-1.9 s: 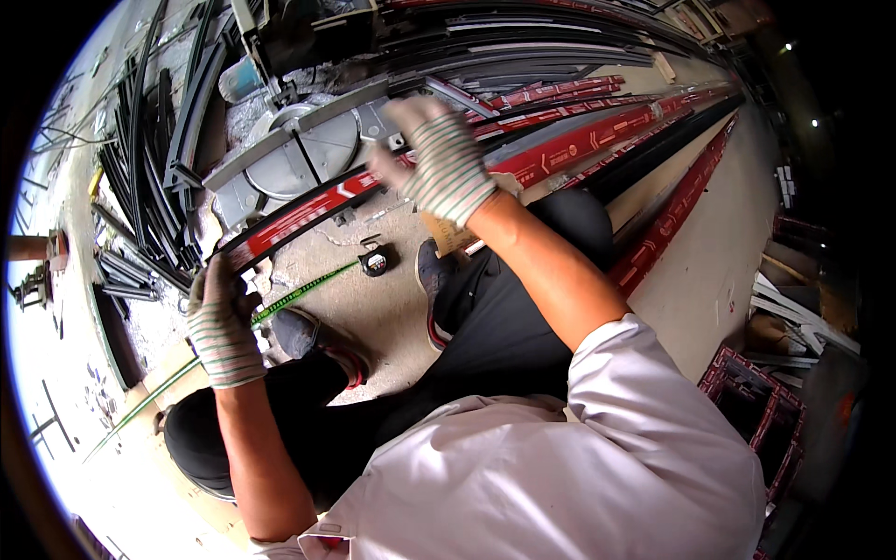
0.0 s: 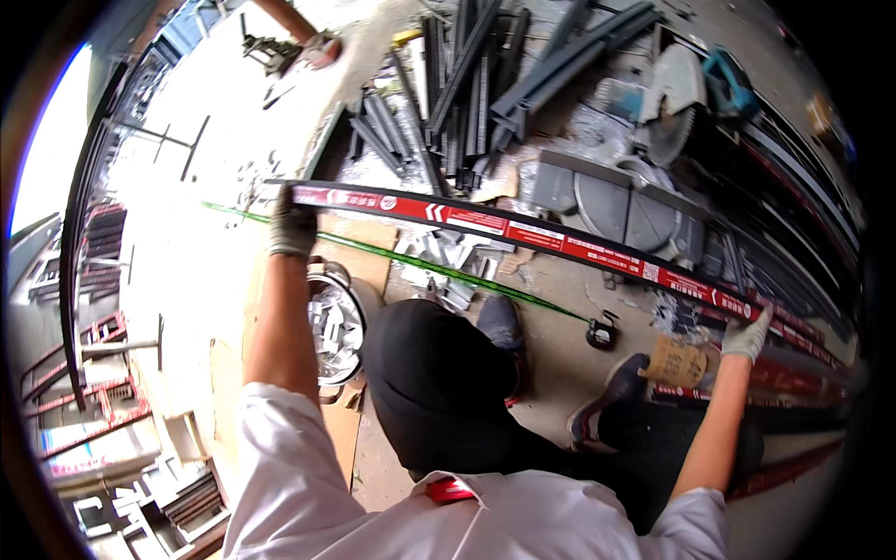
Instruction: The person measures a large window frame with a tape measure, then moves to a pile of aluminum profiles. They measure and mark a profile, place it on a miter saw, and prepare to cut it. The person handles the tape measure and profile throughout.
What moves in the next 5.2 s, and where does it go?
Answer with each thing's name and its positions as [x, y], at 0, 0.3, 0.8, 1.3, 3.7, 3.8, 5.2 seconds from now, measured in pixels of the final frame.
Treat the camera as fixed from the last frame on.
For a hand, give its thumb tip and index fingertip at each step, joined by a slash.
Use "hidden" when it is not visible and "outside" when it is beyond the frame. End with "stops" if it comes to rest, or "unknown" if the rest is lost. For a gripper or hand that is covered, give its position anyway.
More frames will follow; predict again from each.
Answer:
black aluminum profile with red film: [539, 238] [505, 216] [470, 197] [459, 186] [493, 198] [495, 197] [470, 191]
left hand: [289, 179]/[293, 187] [431, 185]/[439, 195] [432, 172]/[440, 186] [430, 165]/[434, 175] [441, 183]/[438, 195] [439, 183]/[436, 195] [411, 179]/[414, 190]
right hand: [764, 301]/[757, 293] [711, 266]/[697, 268] [678, 244]/[665, 245] [674, 248]/[658, 247] [638, 230]/[627, 246] [637, 230]/[626, 246] [586, 354]/[598, 323]

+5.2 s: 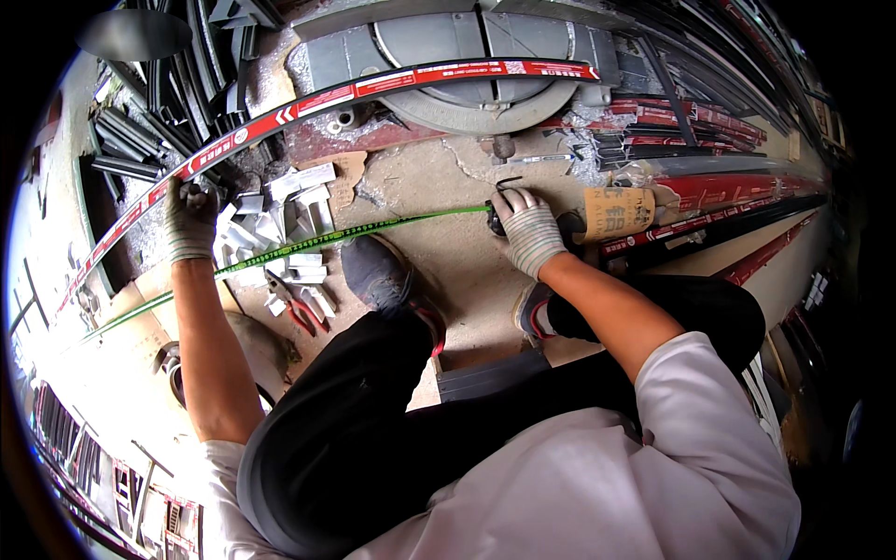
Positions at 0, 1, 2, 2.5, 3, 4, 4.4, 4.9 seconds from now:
black aluminum profile with red film: [241, 136] [211, 151] [264, 124] [267, 118] [273, 119] [256, 127] stops
tape measure with green blade: [500, 218] [540, 183] [626, 97] [629, 86] [627, 83] [613, 71] [610, 73] [606, 72]
left hand: [172, 178]/[183, 186] [270, 244]/[262, 240] [227, 157]/[219, 147] [237, 147]/[230, 136] [244, 148]/[236, 136] [234, 150]/[232, 138] [231, 155]/[232, 141] [231, 158]/[230, 134]
right hand: [499, 237]/[496, 195] [543, 179]/[524, 158] [620, 92]/[603, 79] [626, 85]/[610, 73] [624, 82]/[610, 71] [611, 77]/[596, 67] [599, 79]/[587, 70] [595, 78]/[584, 68]

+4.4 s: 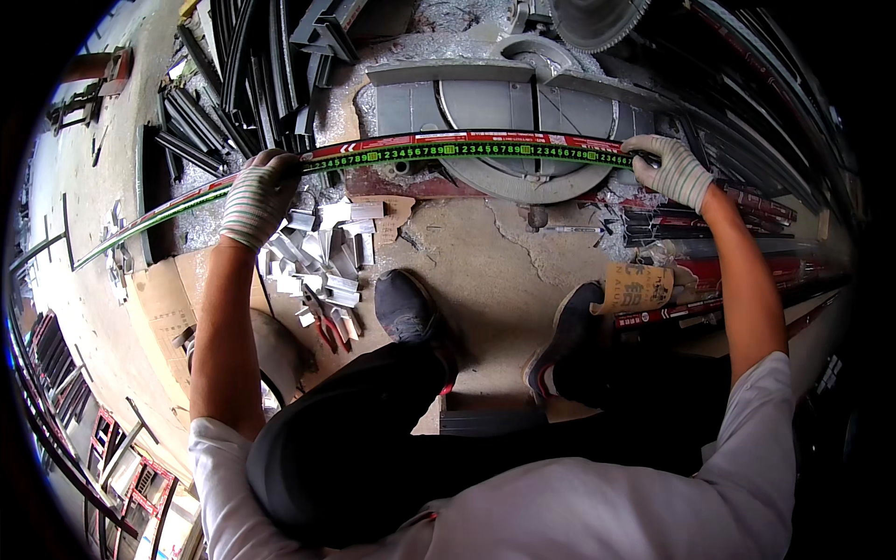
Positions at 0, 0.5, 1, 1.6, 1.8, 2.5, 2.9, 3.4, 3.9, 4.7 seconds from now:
left hand: [295, 174]/[299, 161] [295, 175]/[297, 153] [289, 174]/[296, 147] [292, 179]/[296, 147] [293, 180]/[298, 145] [301, 181]/[303, 149] [314, 181]/[311, 160] [324, 178]/[312, 154] [319, 177]/[311, 152] [304, 178]/[298, 151]

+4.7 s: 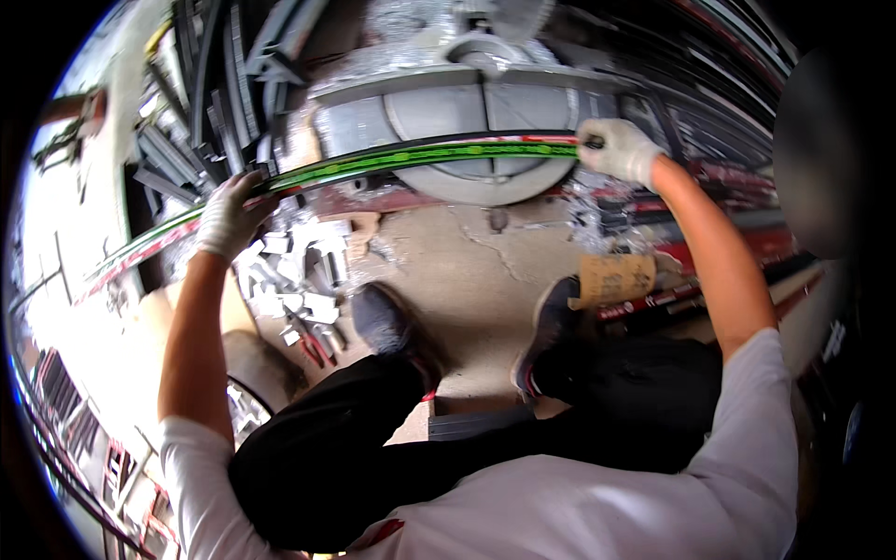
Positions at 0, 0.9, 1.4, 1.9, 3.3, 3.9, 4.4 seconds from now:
black aluminum profile with red film: [287, 179] [269, 188] [257, 188] [247, 194] [279, 184] stops
left hand: [272, 202]/[265, 176] [266, 197]/[253, 181] [258, 212]/[243, 189] [256, 218]/[241, 199] [275, 200]/[265, 177] [271, 200]/[268, 170] [274, 204]/[270, 169]
right hand: [584, 150]/[584, 143] [601, 146]/[600, 141] [601, 148]/[599, 143] [601, 147]/[600, 143] [602, 146]/[602, 143] [603, 141]/[603, 139] [601, 138]/[603, 136]

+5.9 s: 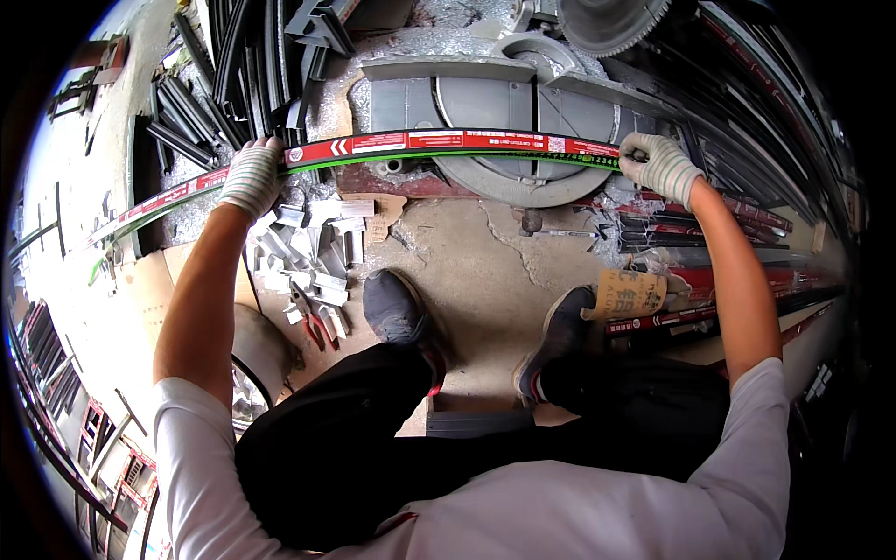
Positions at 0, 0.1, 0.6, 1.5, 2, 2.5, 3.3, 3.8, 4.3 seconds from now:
black aluminum profile with red film: [298, 154] [299, 154] [300, 154] [269, 164] [269, 164] [269, 164] [304, 155] [305, 157] [325, 170]
tape measure with green blade: [634, 157] [636, 158] [634, 160] [604, 243] [615, 248] [591, 277] [552, 268] [561, 276] [561, 276]
left hand: [283, 173]/[282, 150] [283, 173]/[281, 149] [282, 172]/[280, 148] [266, 227]/[256, 185] [272, 259]/[251, 228] [263, 288]/[242, 270] [294, 168]/[289, 130] [296, 157]/[289, 151] [313, 176]/[301, 169]
right hand: [623, 163]/[626, 162] [622, 162]/[625, 161] [621, 167]/[621, 162] [597, 256]/[599, 249] [609, 260]/[610, 246] [589, 284]/[589, 269] [545, 271]/[553, 255] [540, 183]/[550, 152] [588, 184]/[601, 163]

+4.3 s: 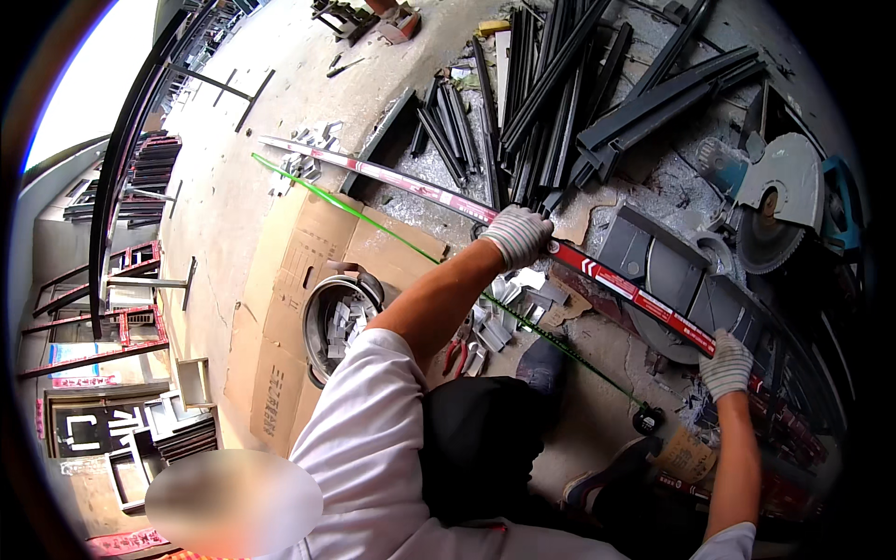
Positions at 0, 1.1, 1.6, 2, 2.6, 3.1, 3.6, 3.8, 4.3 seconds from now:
black aluminum profile with red film: [557, 251] [669, 235] [636, 207] [623, 205] [630, 232] stops
left hand: [546, 249]/[539, 238] [657, 222]/[655, 210] [622, 195]/[644, 190] [603, 189]/[607, 181] [617, 223]/[618, 211] stops
right hand: [703, 356]/[717, 343] [744, 528]/[744, 528] [744, 507]/[741, 501] unknown

